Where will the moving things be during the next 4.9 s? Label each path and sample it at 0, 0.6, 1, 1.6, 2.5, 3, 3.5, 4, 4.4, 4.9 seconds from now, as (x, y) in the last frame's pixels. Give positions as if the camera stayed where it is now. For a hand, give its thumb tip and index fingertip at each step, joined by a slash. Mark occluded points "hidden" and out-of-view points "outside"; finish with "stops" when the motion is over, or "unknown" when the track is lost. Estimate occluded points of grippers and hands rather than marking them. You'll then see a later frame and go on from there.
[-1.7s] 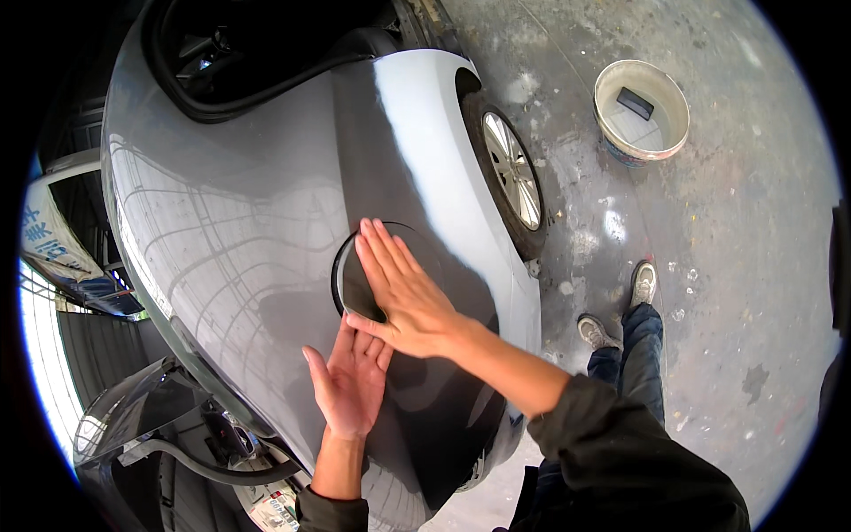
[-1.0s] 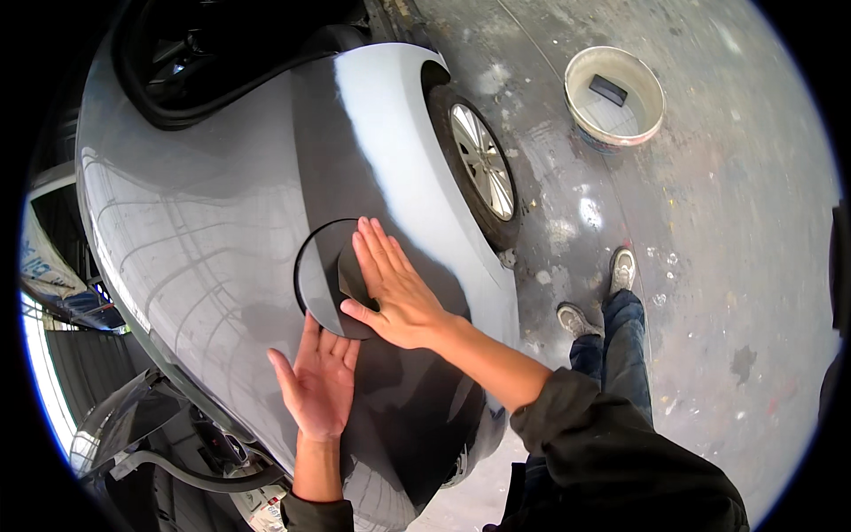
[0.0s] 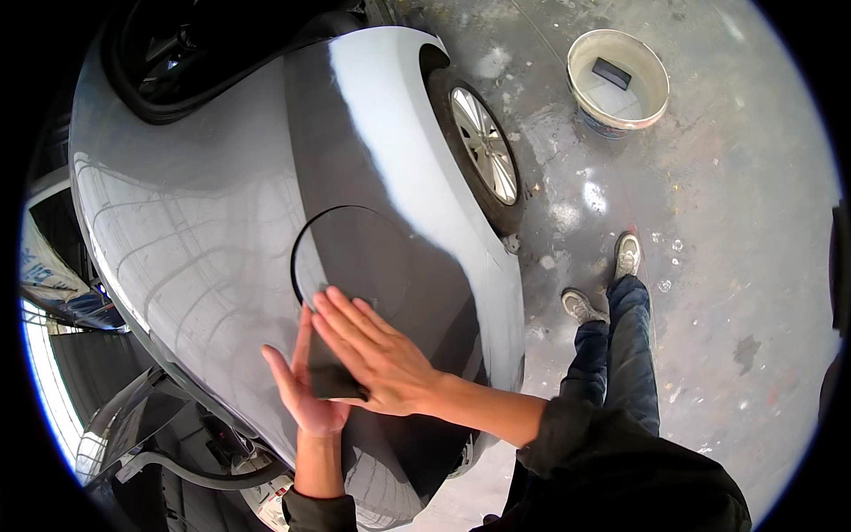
gray-green sandpaper sheet: (338, 372) (346, 347) (322, 274) (320, 287) (337, 281) (368, 370) (359, 279) (388, 318) (604, 212) (636, 117)
round gray fuel door: (350, 265) (350, 260) (347, 267) (344, 265) (344, 269) (350, 271) (343, 269) (349, 270) (362, 274) (355, 243)
left hand: (256, 354)/(316, 307) (268, 342)/(336, 293) (270, 342)/(340, 286) (268, 340)/(345, 289) (250, 355)/(336, 294) (253, 356)/(332, 302) (248, 351)/(328, 295) (255, 343)/(326, 300) (363, 329)/(335, 313) (334, 244)/(315, 271)
right hand: (336, 406)/(326, 314) (349, 361)/(324, 293) (330, 313)/(320, 239) (348, 328)/(308, 268) (334, 328)/(326, 245) (357, 389)/(337, 301) (351, 324)/(361, 245) (383, 342)/(392, 276) (614, 197)/(606, 194) (636, 116)/(634, 117)

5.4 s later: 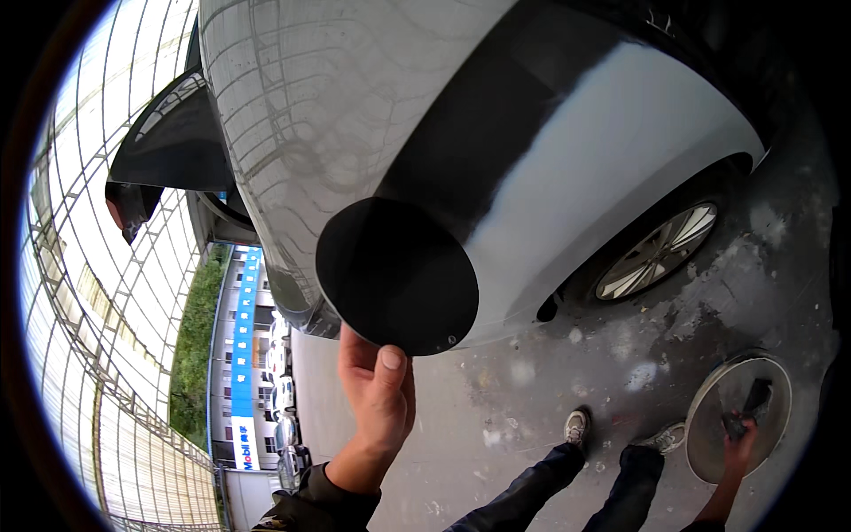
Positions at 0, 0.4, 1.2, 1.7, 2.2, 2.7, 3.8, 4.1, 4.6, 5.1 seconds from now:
gray-green sandpaper sheet: (734, 426) (700, 385) (427, 142) (467, 171) hidden hidden (426, 242) (504, 390) (470, 354) (526, 288)
round gray fuel door: (396, 277) (389, 260) (511, 258) (500, 255) (501, 255) (512, 237) (500, 258) (505, 254) (299, 250) (315, 265)
left hand: (374, 355)/(372, 287) (446, 275)/(501, 254) (540, 268)/(567, 243) (537, 289)/(567, 262) (543, 324)/(577, 299) (554, 336)/(597, 314) (551, 315)/(584, 300) (557, 323)/(589, 308) (421, 326)/(427, 298) (373, 341)/(358, 318)
right hand: (748, 425)/(746, 419) (730, 356)/(711, 352) (431, 149)/(410, 120) (474, 182)/(445, 176) (504, 173)/(495, 166) (545, 201)/(540, 220) (461, 238)/(394, 222) (537, 357)/(474, 320) (438, 371)/(460, 345) (534, 292)/(531, 259)

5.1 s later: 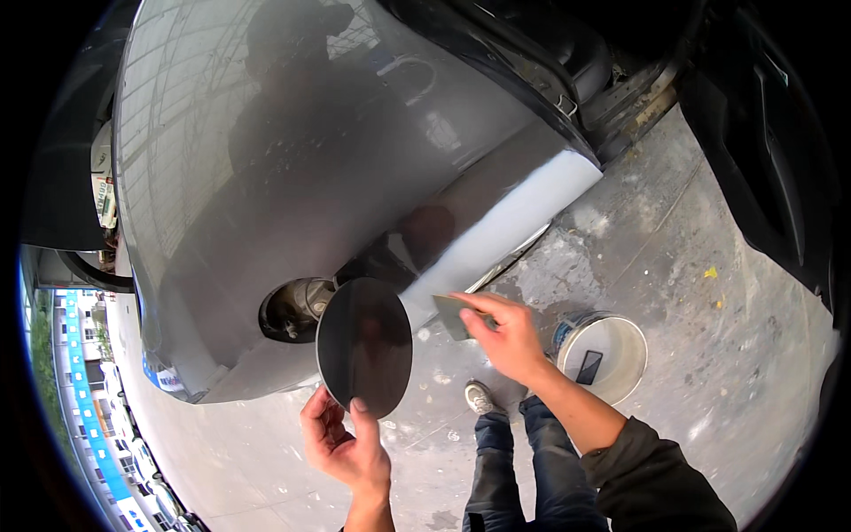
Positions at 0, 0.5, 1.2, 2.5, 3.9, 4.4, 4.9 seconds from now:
gray-green sandpaper sheet: (456, 315) (447, 310) (530, 370) (244, 304) (206, 295) (226, 260) (197, 205)
round gray fuel door: (364, 348) (319, 334) (298, 330) (291, 316) stops
left hand: (357, 397)/(325, 380) (304, 374)/(289, 362) (328, 312)/(325, 317) (198, 322)/(175, 283) (208, 332)/(167, 284) (203, 334)/(164, 288) (199, 334)/(162, 287)
right hand: (463, 317)/(456, 293) (448, 294)/(443, 279) (535, 363)/(529, 354) (225, 310)/(265, 271) (202, 318)/(182, 268) (220, 295)/(202, 239) (189, 239)/(177, 182)

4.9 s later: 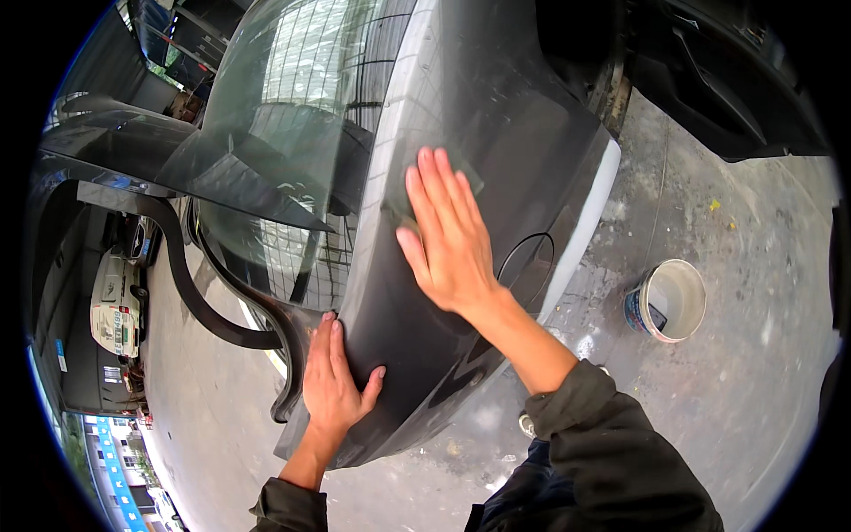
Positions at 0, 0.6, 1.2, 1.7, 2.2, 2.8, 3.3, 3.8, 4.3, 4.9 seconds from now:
gray-green sandpaper sheet: (431, 197) (424, 213) (423, 213) (425, 220) (476, 285) (537, 342) (493, 295) (505, 316) (559, 367) (554, 386)
right hand: (403, 241)/(413, 176) (439, 260)/(415, 191) (444, 261)/(416, 188) (437, 271)/(418, 192) (496, 318)/(470, 258) (557, 332)/(534, 323) (512, 302)/(527, 255) (513, 310)/(494, 283) (609, 346)/(599, 335) (654, 328)/(654, 334)

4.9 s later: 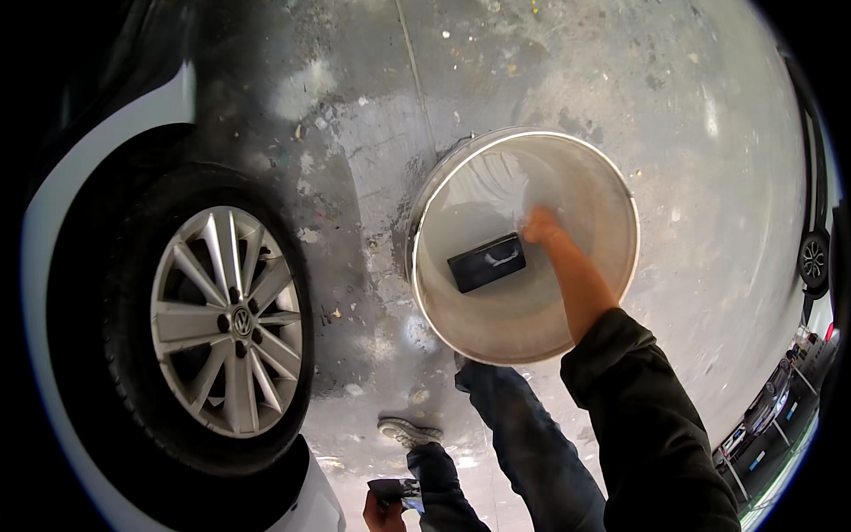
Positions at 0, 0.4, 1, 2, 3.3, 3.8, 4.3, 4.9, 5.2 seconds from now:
gray-green sandpaper sheet: (394, 492) (412, 489) (411, 484) (415, 483) hidden hidden hidden hidden hidden
black and yellow folded sandpaper: hidden hidden hidden hidden (448, 440) outside outside hidden hidden
pink and yellow cloth: hidden (509, 246) (503, 266) (503, 205) (503, 205) (503, 205) hidden hidden hidden
left hand: (395, 498)/(389, 485) (411, 494)/(408, 479) (414, 491)/(408, 477) (415, 491)/(408, 473) (329, 423)/(340, 363) outside unknown
right hand: (519, 219)/(525, 222) (490, 246)/(502, 241) (496, 256)/(490, 242) (523, 241)/(530, 236) (426, 498)/(416, 438) outside unknown

